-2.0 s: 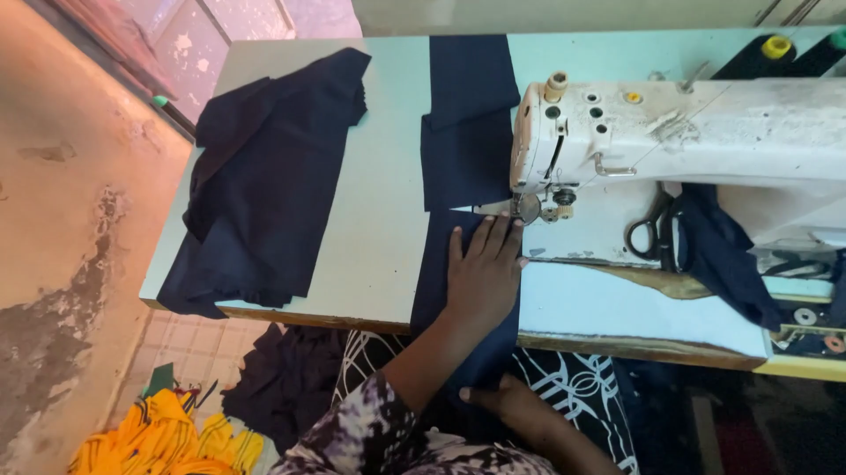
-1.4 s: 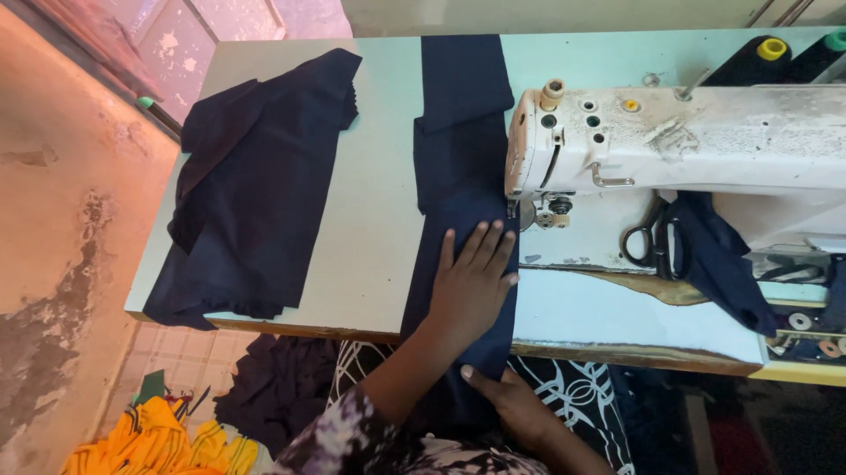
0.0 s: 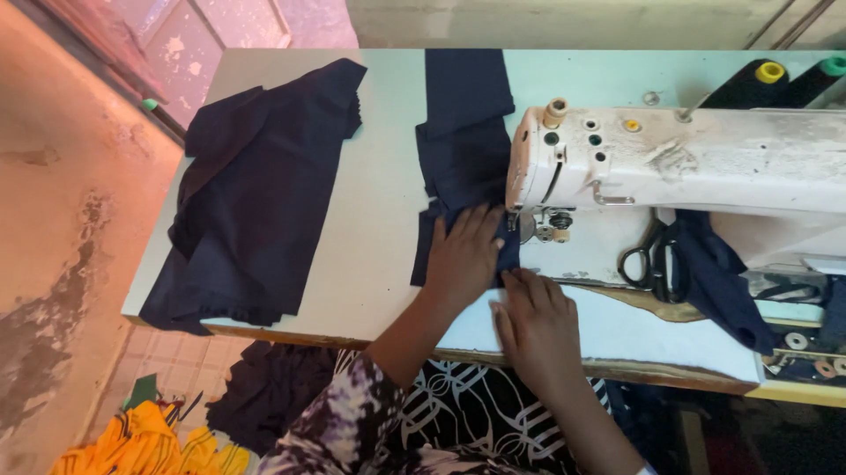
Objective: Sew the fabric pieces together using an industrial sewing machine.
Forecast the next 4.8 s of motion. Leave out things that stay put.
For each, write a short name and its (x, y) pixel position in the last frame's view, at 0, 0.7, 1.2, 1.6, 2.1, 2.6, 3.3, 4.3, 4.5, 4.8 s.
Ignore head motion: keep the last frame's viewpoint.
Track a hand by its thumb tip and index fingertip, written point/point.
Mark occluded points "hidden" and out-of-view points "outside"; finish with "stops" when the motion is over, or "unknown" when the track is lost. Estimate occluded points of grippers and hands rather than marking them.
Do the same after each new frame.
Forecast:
navy fabric strip: (463, 244) (452, 179) stops
navy fabric strip: (278, 198) (278, 198) (288, 197) (383, 289) (477, 379) (460, 390) (520, 423) (452, 334) (453, 348) (454, 351)
left hand: (498, 240)/(500, 208) (356, 257)/(365, 260) (292, 263)/(305, 263) (435, 347)/(424, 366) (459, 345)/(477, 327) (441, 314)/(468, 308) (583, 371)/(595, 360) (470, 193)/(468, 189) (482, 243)/(483, 247) (480, 243)/(492, 239)
right hand: (495, 307)/(505, 275) (514, 333)/(516, 295) (512, 331)/(518, 295) (459, 379)/(462, 288) (507, 327)/(502, 350) (534, 359)/(519, 350) (649, 342)/(587, 292) (430, 413)/(420, 380) (446, 405)/(438, 379) (454, 392)/(438, 385)

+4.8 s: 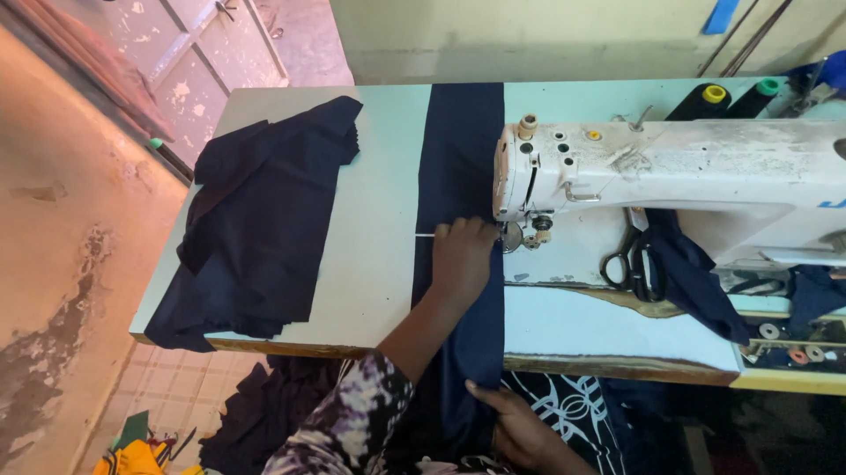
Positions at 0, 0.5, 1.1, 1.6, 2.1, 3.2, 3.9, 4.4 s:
navy fabric strip: (463, 343) (457, 337) (457, 314) (454, 319) (458, 304) (453, 245) (457, 161) (457, 161)
left hand: (483, 240)/(494, 236) (517, 292)/(507, 252) (490, 331)/(493, 296) (478, 400)/(486, 386) (461, 413)/(470, 388) (483, 258)/(492, 239) (409, 232)/(420, 221) (310, 260)/(315, 269)
right hand: (465, 382)/(448, 378) (464, 394)/(447, 387) (455, 391)/(445, 374) (469, 407)/(459, 398) (468, 418)/(458, 399) (490, 319)/(493, 286) (507, 298)/(509, 267) (506, 282)/(506, 263)

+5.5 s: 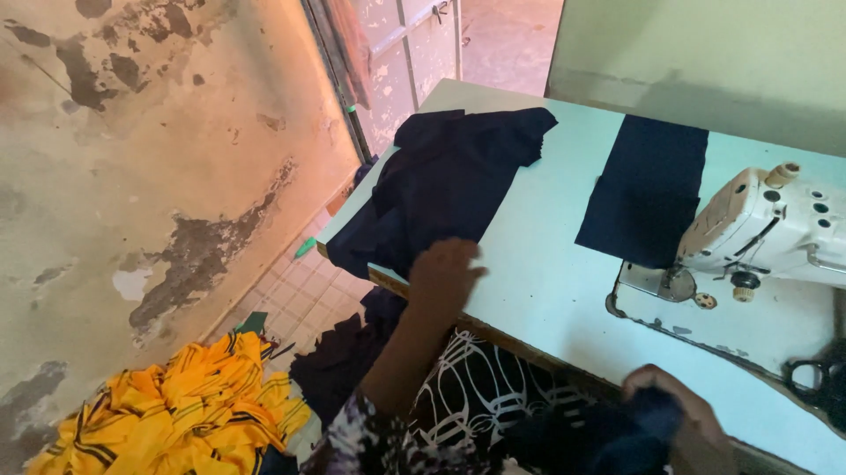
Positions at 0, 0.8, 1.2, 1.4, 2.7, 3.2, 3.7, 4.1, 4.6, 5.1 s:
navy fabric strip: (588, 433) (588, 444) (599, 458) (601, 439) (612, 373) (591, 315) (591, 293) (571, 369) (559, 355) (570, 336)
navy fabric strip: (456, 191) (574, 264) (566, 318) (567, 324) (602, 371) (586, 315) (587, 293) (567, 368) (559, 355) (570, 337)
left hand: (486, 271)/(477, 258) (620, 383)/(622, 392) (585, 235)/(573, 193) (596, 236)/(584, 233) (651, 343)/(662, 295) (611, 209)/(627, 160) (600, 186)/(616, 153) (638, 295)/(649, 294) (643, 322)/(646, 283) (667, 317)/(670, 274)
right hand: (660, 388)/(622, 393) (655, 472)/outside (600, 426)/(581, 449) (594, 414)/(583, 436) (664, 341)/(652, 358) (623, 376)/(612, 396) (628, 381)/(618, 390) (563, 410)/(587, 439) (549, 394)/(541, 393) (567, 382)/(551, 373)

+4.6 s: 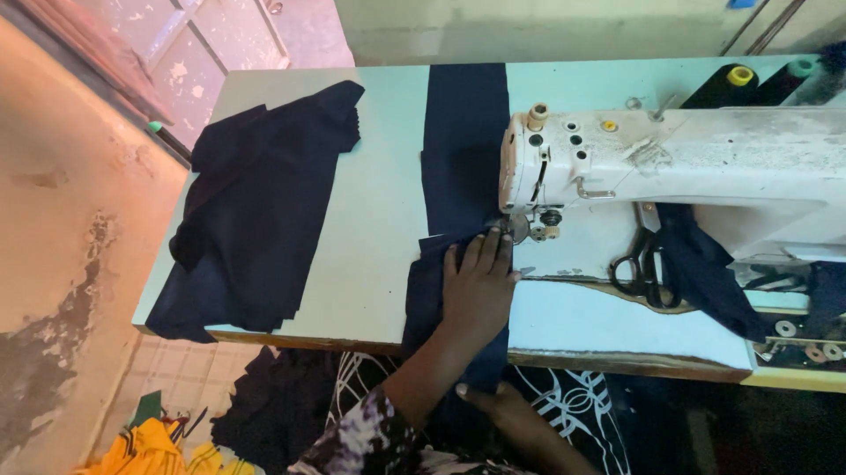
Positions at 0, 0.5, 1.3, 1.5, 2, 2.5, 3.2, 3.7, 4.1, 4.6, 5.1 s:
navy fabric strip: (465, 148) (465, 148) (465, 148) (465, 148) (465, 148) (414, 72) hidden hidden hidden hidden hidden
navy fabric strip: (456, 336) (460, 315) (457, 305) (455, 297) (447, 228) (448, 174) (442, 171) stops
navy fabric strip: (456, 336) (460, 315) (457, 305) (455, 297) (447, 228) (448, 174) (442, 171) stops
navy fabric strip: (271, 211) (271, 211) (271, 211) (271, 211) (271, 211) (271, 211) (271, 211) (270, 222) (405, 388) (455, 387) (450, 386)
left hand: (517, 275)/(509, 238) (534, 265)/(525, 223) (494, 310)/(493, 272) (487, 301)/(486, 264) (482, 215)/(479, 184) (443, 138)/(411, 115) (319, 279)/(294, 269) (272, 268)/(286, 284) (430, 355)/(423, 382) (451, 334)/(446, 365) (453, 335)/(442, 359)
right hand: (458, 379)/(455, 374) (469, 363)/(457, 353) (469, 372)/(460, 379) (471, 361)/(459, 391) (478, 307)/(485, 276) (483, 299)/(487, 267) (492, 306)/(497, 278) (489, 315)/(492, 283) (438, 357)/(441, 298) (478, 343)/(482, 332) (478, 335)/(473, 338)

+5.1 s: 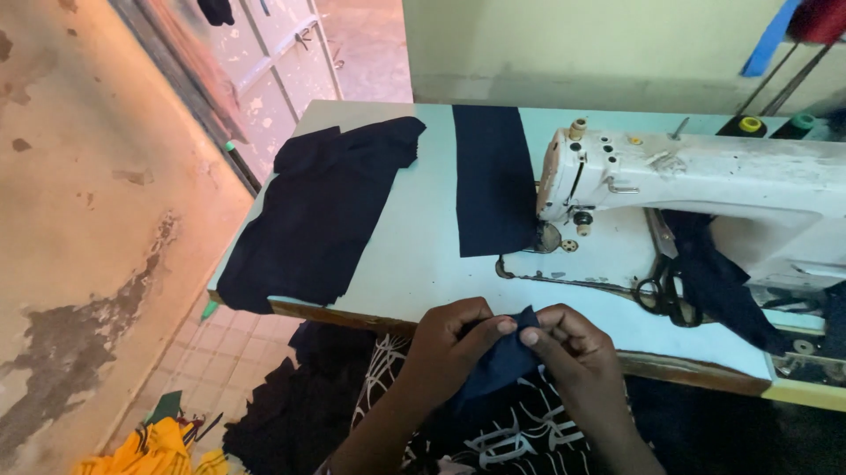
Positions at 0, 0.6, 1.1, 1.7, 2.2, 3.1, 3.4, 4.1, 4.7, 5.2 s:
navy fabric strip: (500, 369) (649, 342) (552, 360) (576, 242) (562, 293) (482, 332) (488, 340) (474, 342) (468, 324) (462, 308)
left hand: (508, 317)/(494, 343) (524, 417)/(510, 406) (577, 316)/(595, 300) (640, 419)/(655, 437) (621, 169)/(632, 162) (525, 217)/(524, 221) (521, 256)/(526, 254) (534, 294)/(531, 264) (462, 244)/(461, 225) (470, 327)/(472, 297)
right hand: (526, 328)/(521, 332) (781, 272)/(756, 280) (615, 302)/(571, 294) (625, 182)/(588, 189) (623, 227)/(617, 168) (476, 369)/(469, 378) (487, 383)/(479, 386) (726, 296)/(752, 286) outside (841, 325)/outside

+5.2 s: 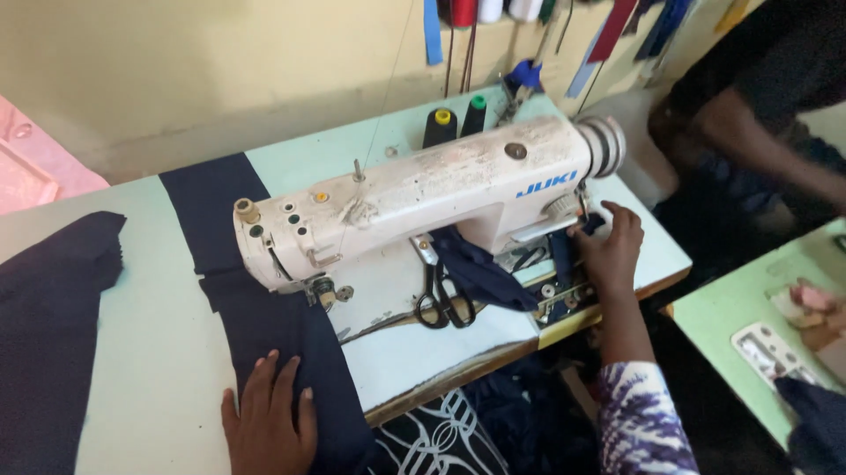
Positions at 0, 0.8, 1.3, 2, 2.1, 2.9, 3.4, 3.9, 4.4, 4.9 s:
navy fabric strip: (291, 376) (271, 366) (269, 366) (254, 364) (254, 362) (327, 345) (341, 362) (337, 336) (325, 325) (312, 307)
left hand: (307, 393)/(295, 360) (291, 393)/(279, 360) (288, 397)/(276, 364) (272, 400)/(262, 374) (271, 400)/(261, 375) (328, 369)/(339, 331) (375, 355)/(358, 319) (352, 275)/(329, 242) (370, 356)/(358, 321) (348, 303)/(334, 274)
right hand: (574, 230)/(604, 203) (555, 186)/(554, 184) (614, 232)/(614, 225) (578, 172)/(576, 169) (590, 179)/(589, 171) (382, 406)/(368, 388) (373, 446)/(363, 426) (370, 419)/(371, 443) (371, 414)/(376, 448) (366, 366)/(360, 348)

